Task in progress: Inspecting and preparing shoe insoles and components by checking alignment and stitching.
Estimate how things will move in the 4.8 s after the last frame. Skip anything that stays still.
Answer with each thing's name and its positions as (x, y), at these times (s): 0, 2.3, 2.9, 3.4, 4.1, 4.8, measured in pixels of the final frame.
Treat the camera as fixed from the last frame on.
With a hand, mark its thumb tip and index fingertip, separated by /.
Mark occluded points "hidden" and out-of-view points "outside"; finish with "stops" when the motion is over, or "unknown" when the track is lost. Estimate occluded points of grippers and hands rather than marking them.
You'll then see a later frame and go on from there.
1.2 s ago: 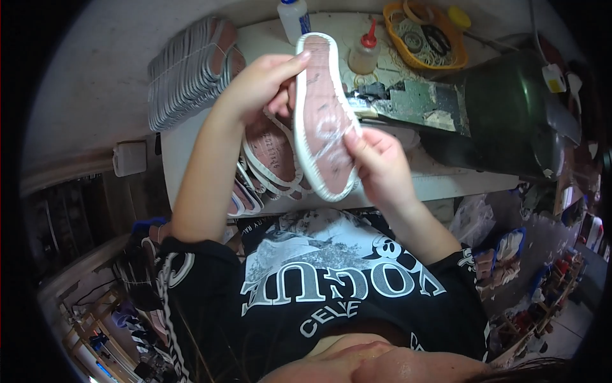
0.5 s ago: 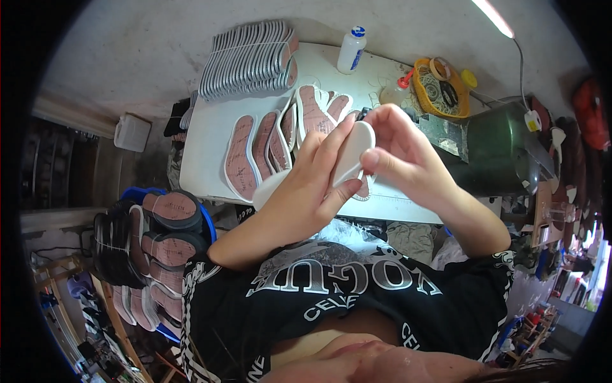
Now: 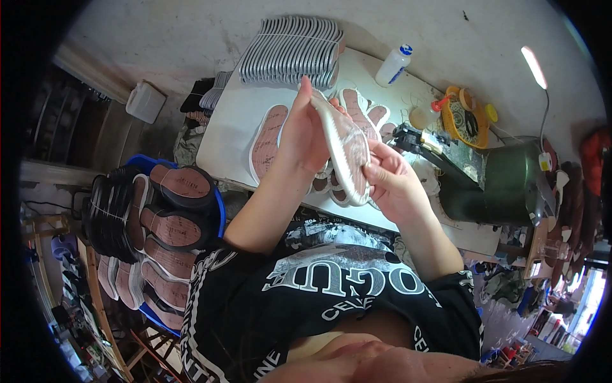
pink insole with white folded edging: (344, 148) (327, 126) (332, 122) (349, 119) (339, 121) (320, 136)
left hand: (309, 85)/(336, 104) (317, 113)/(333, 109) (328, 104)/(332, 100) (349, 107)/(350, 106) (338, 115)/(344, 116) (320, 125)/(317, 108)
right hand: (365, 168)/(353, 141) (357, 177)/(350, 174) (371, 182)/(370, 174) (367, 179)/(366, 169) (374, 164)/(380, 157) (348, 185)/(352, 166)

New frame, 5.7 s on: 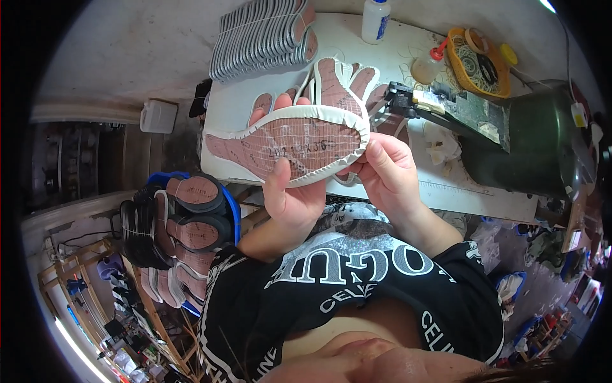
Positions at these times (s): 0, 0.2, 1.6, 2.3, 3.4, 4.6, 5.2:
pink insole with white folded edging: (295, 144) (302, 145) (332, 147) (342, 187) (332, 210) (325, 204) (329, 198)
left hand: (282, 166)/(260, 106) (283, 165)/(268, 106) (332, 263)/(363, 214) (352, 194)/(368, 146) (338, 220)/(337, 198) (333, 189)/(330, 182) (331, 178)/(331, 171)
right hand: (376, 145)/(347, 139) (380, 153)/(354, 143) (402, 137)/(388, 135) (366, 177)/(375, 158) (365, 190)/(356, 185) (351, 193)/(355, 186) (353, 182)/(360, 175)

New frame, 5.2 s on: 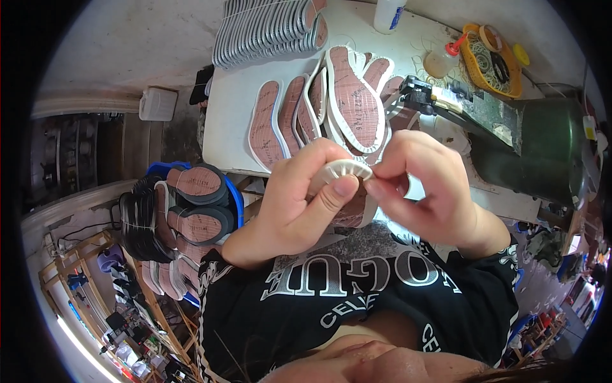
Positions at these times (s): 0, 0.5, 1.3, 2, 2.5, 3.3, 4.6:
pink insole with white folded edging: (348, 199) (363, 177) (387, 98) (273, 96) (291, 121) (345, 114) (345, 114)
pink insole with white folded edging: (264, 126) (264, 126) (264, 126) (264, 126) (264, 126) (287, 114) (416, 104)
left hand: (356, 181)/(353, 171) (377, 163)/(362, 153) (419, 77)/(410, 89) (256, 61)/(272, 59) (294, 89)/(321, 105) (270, 114)/(268, 101) (428, 73)/(411, 60)
right hand: (376, 184)/(384, 178) (404, 153)/(399, 155) (424, 108)/(400, 122) (410, 146)/(388, 163) (378, 129)/(362, 82) (359, 162)/(351, 120) (431, 145)/(415, 140)

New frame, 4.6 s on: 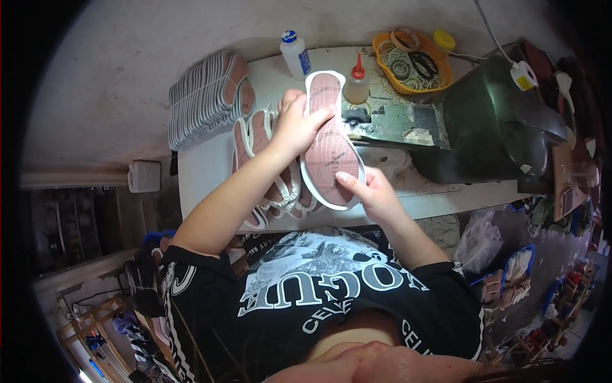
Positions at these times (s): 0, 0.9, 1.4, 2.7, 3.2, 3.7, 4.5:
pink insole with white folded edging: (329, 142) (334, 133) (324, 131) (331, 166) (337, 151) (335, 129) (305, 137)
left hand: (330, 110)/(317, 102) (337, 95)/(323, 92) (334, 132)/(335, 116) (337, 147)/(322, 159) (332, 113)/(319, 135) (333, 120)/(343, 90) (323, 129)/(310, 122)
right hand: (342, 177)/(330, 176) (332, 168)/(319, 170) (338, 142)/(320, 148) (340, 154)/(332, 155) (337, 194)/(332, 197) (336, 147)/(326, 152) (346, 136)/(327, 141)

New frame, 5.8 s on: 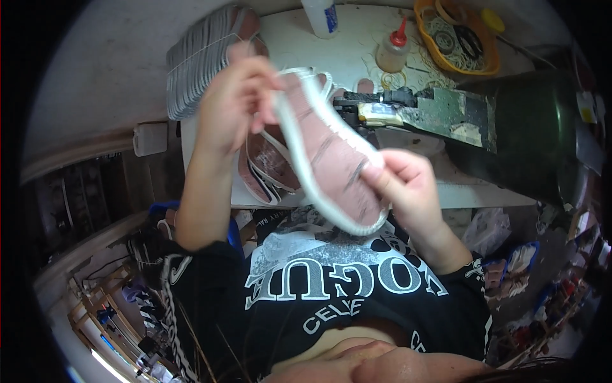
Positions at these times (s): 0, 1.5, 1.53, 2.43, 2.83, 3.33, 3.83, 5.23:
pink insole with white folded edging: hidden (254, 156) (254, 160) (342, 125) (367, 121) (362, 112) (352, 107) (366, 146)
left hand: (243, 67)/(260, 87) (257, 179)/(253, 147) (256, 171)/(254, 139) (352, 92)/(347, 81) (371, 76)/(364, 68) (365, 61)/(357, 70) (358, 107)/(365, 75) (367, 125)/(350, 134)
right hand: (368, 168)/(354, 167) (289, 206)/(289, 190) (294, 204)/(294, 192) (364, 179)/(351, 167) (384, 166)/(370, 153) (366, 163)/(349, 163) (367, 129)/(345, 127) (382, 135)/(374, 133)

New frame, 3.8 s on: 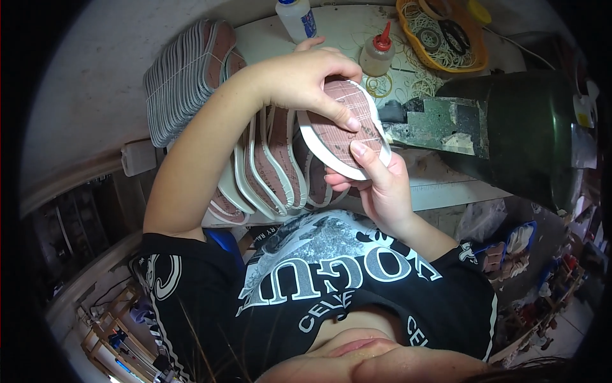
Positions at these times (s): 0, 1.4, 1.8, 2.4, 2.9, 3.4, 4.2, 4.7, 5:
pink insole with white folded edging: (342, 124) (358, 162) (356, 148) (357, 112) (342, 128) (312, 174) (348, 188) (369, 157) (331, 146)
left hand: (348, 124)/(354, 88) (359, 144)/(342, 150) (351, 115)/(335, 128) (353, 109)/(367, 61) (351, 122)/(340, 102) (355, 131)/(332, 136) (361, 123)/(343, 147) (366, 99)/(333, 127) (329, 66)/(330, 90)
right hand: (358, 147)/(336, 145) (374, 152)/(366, 148) (357, 213)/(350, 213) (364, 157)/(350, 161) (374, 139)/(348, 147) (373, 135)/(349, 145) (376, 161)/(356, 161) (397, 181)/(384, 184) (354, 166)/(340, 173)

